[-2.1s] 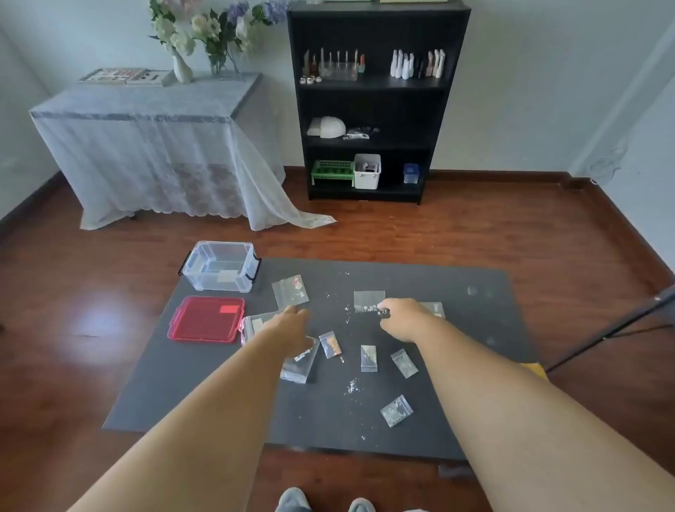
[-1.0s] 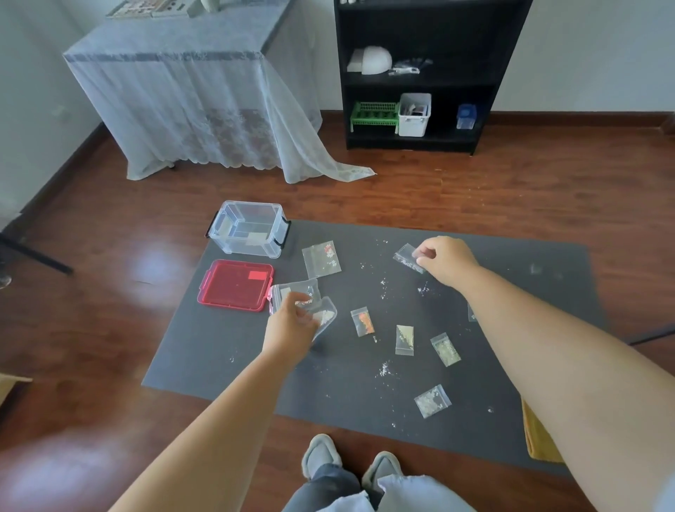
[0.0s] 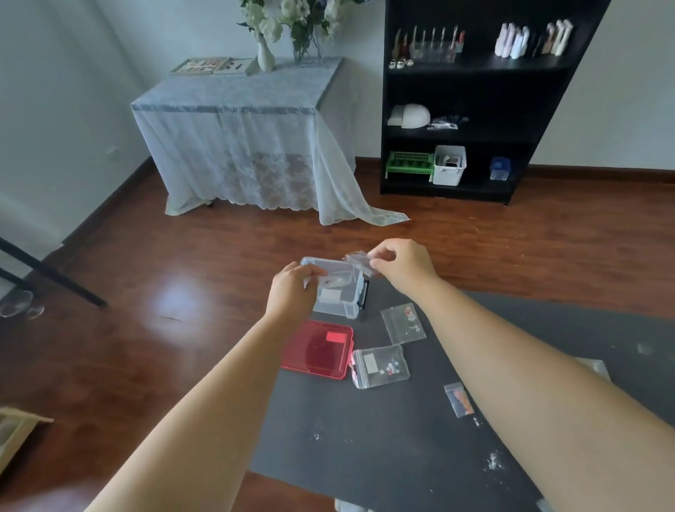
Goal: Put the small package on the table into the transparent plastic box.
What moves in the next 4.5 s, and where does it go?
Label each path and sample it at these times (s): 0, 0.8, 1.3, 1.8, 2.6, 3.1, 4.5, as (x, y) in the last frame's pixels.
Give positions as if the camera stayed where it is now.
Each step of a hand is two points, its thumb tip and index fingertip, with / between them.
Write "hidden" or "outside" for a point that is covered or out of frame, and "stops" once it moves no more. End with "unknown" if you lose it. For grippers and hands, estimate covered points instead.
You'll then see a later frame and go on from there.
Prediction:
clear packet of colored beads: (403, 323) (403, 323) (403, 323) (398, 323) (376, 267) (344, 260) hidden
clear zip bag with pink edge and beads: (380, 366) (380, 366) (380, 366) (390, 364) (337, 280) hidden hidden
large clear zip bag: (329, 277) (324, 291) hidden hidden hidden hidden hidden
left hand: (310, 280)/(323, 274) (304, 276)/(310, 264) (360, 347)/(364, 340) (387, 378)/(375, 352) (316, 269)/(337, 258) (317, 279)/(320, 264) (426, 363)/(439, 336)
right hand: (374, 261)/(370, 261) (343, 279)/(331, 279) (403, 301)/(409, 289) (398, 332)/(409, 307) (373, 263)/(375, 262) (348, 255)/(344, 254) (548, 365)/(536, 352)

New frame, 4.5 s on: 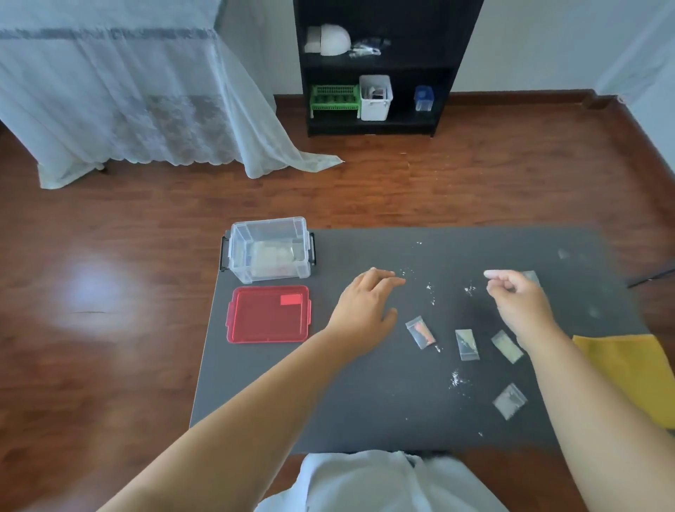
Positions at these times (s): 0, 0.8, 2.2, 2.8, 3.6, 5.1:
clear packet with white label: (530, 279) (542, 287) (306, 211) hidden hidden hidden
small packet with orange contents: (420, 333) (423, 336) (277, 256) (271, 255) hidden hidden
left hand: (389, 307)/(398, 278) (422, 338)/(420, 331) (279, 249)/(277, 255) (265, 250)/(266, 249) (403, 288)/(412, 283) (462, 351)/(468, 333)
right hand: (494, 285)/(484, 275) (518, 301)/(543, 281) (331, 216)/(316, 214) (284, 235)/(279, 237) (492, 310)/(481, 300) (517, 409)/(507, 390)

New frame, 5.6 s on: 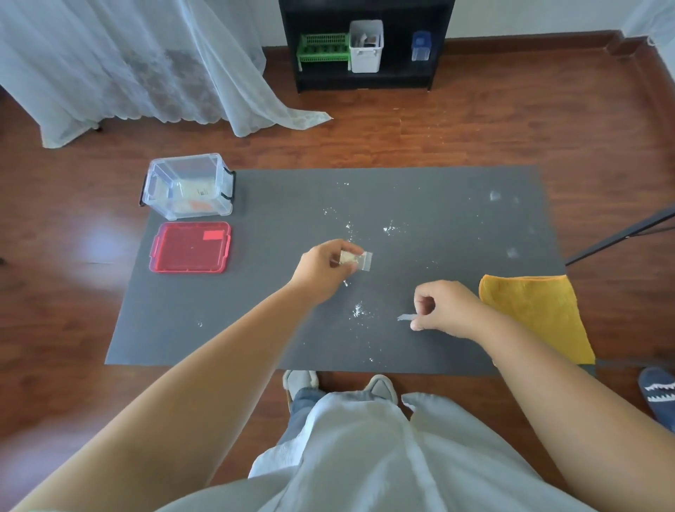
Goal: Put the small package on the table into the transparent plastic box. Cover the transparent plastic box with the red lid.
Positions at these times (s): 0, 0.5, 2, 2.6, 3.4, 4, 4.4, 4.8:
red plastic lid: (191, 247) (191, 247) (186, 246) (180, 233) (181, 177) stops
small packet with pale yellow contents: (356, 260) (256, 242) hidden hidden hidden hidden hidden hidden
small packet with silvery contents: (409, 317) (320, 234) hidden hidden hidden hidden hidden hidden
left hand: (354, 263)/(361, 255) (262, 241)/(260, 234) (144, 247)/(153, 236) (133, 244)/(130, 232) (142, 183)/(146, 170) (143, 185)/(155, 194) (138, 188)/(143, 204) (139, 186)/(148, 198)
right hand: (413, 329)/(426, 319) (331, 242)/(336, 241) (230, 233)/(236, 227) (228, 224)/(229, 231) (218, 174)/(229, 160) (215, 171)/(225, 170) (215, 172)/(230, 172) (218, 169)/(232, 169)

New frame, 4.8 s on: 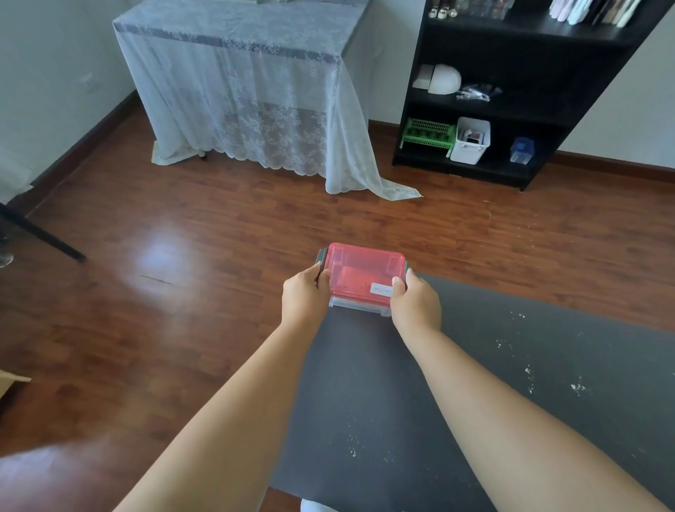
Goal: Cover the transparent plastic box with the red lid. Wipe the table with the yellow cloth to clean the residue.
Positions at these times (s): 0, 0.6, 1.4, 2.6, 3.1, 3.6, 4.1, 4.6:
yellow cloth: hidden hidden outside outside outside (399, 490) (307, 442) (348, 391)
left hand: (319, 273)/(321, 286) (317, 267)/(312, 251) (495, 412)/(483, 376) (485, 439)/(465, 397) (371, 443)/(355, 406) (294, 445)/(277, 410) (260, 424)/(246, 392) (307, 405)/(294, 369)
right hand: (403, 275)/(407, 272) (407, 281)/(414, 268) outside outside/(574, 485) outside/(444, 483) outside/(339, 473) (265, 468)/(249, 429) (308, 395)/(308, 355)

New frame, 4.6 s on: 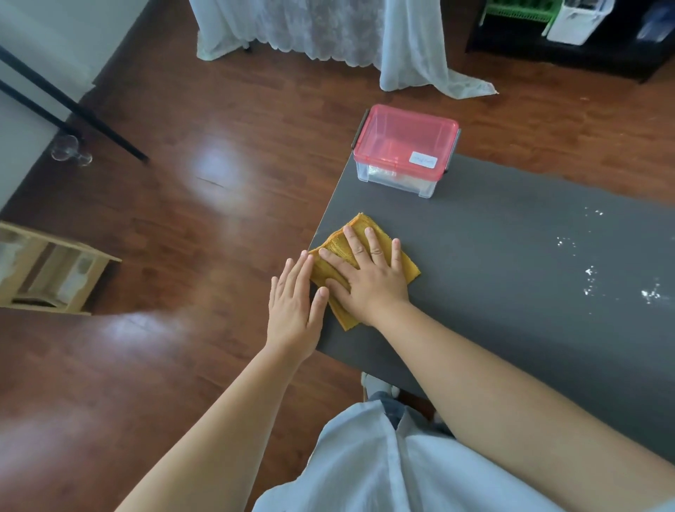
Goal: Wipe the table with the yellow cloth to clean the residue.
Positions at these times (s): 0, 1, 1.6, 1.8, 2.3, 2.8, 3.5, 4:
yellow cloth: (361, 268) (356, 243) (317, 260) (328, 228) (372, 291) (403, 259) (468, 282) (468, 225)
left hand: (322, 282)/(311, 253) (291, 285)/(283, 258) (283, 285)/(276, 259) (291, 287)/(284, 260) (321, 284)/(312, 256) (359, 278)/(351, 250) (397, 259)/(384, 232) (367, 250)/(355, 220)
right hand: (324, 275)/(325, 241) (330, 247)/(332, 216) (291, 269)/(286, 245) (302, 233)/(304, 207) (348, 296)/(351, 254) (368, 259)/(390, 219) (420, 299)/(417, 259) (423, 230)/(432, 197)

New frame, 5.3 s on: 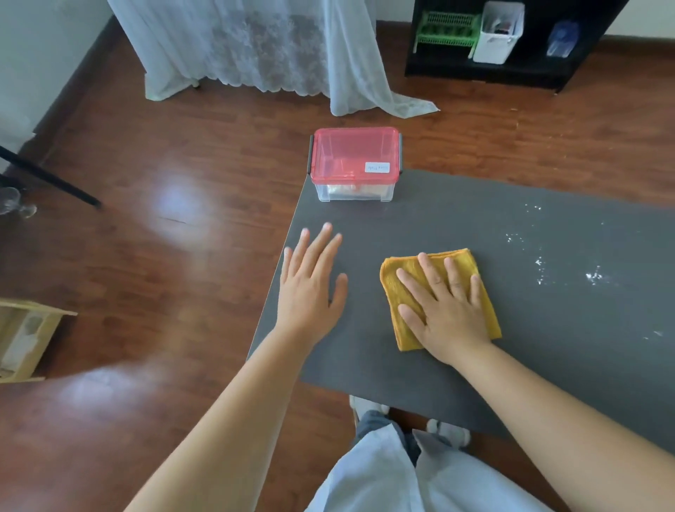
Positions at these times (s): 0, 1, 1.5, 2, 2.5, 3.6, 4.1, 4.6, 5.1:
clear plastic box with black latches: (355, 169) (353, 150) (336, 158) (350, 183) stops
red plastic lid: (355, 155) (350, 134) (336, 146) (351, 171) stops
yellow cloth: (439, 299) (402, 290) (401, 204) (477, 311) (485, 244) (521, 313) outside (534, 335) outside
left hand: (341, 274)/(336, 236) (311, 137)/(316, 162) (296, 138)/(294, 163) (315, 164)/(307, 188) (409, 266)/(410, 244) (463, 265)/(452, 238) (471, 271)/(458, 244) (483, 269)/(471, 248) (541, 304)/(533, 276)
right hand: (405, 303)/(406, 266) (363, 303)/(361, 264) (363, 204)/(369, 179) (436, 315)/(439, 280) (446, 239)/(455, 209) (479, 310)/(488, 276) (674, 353)/outside (496, 341)/(493, 303) (663, 424)/(656, 380)

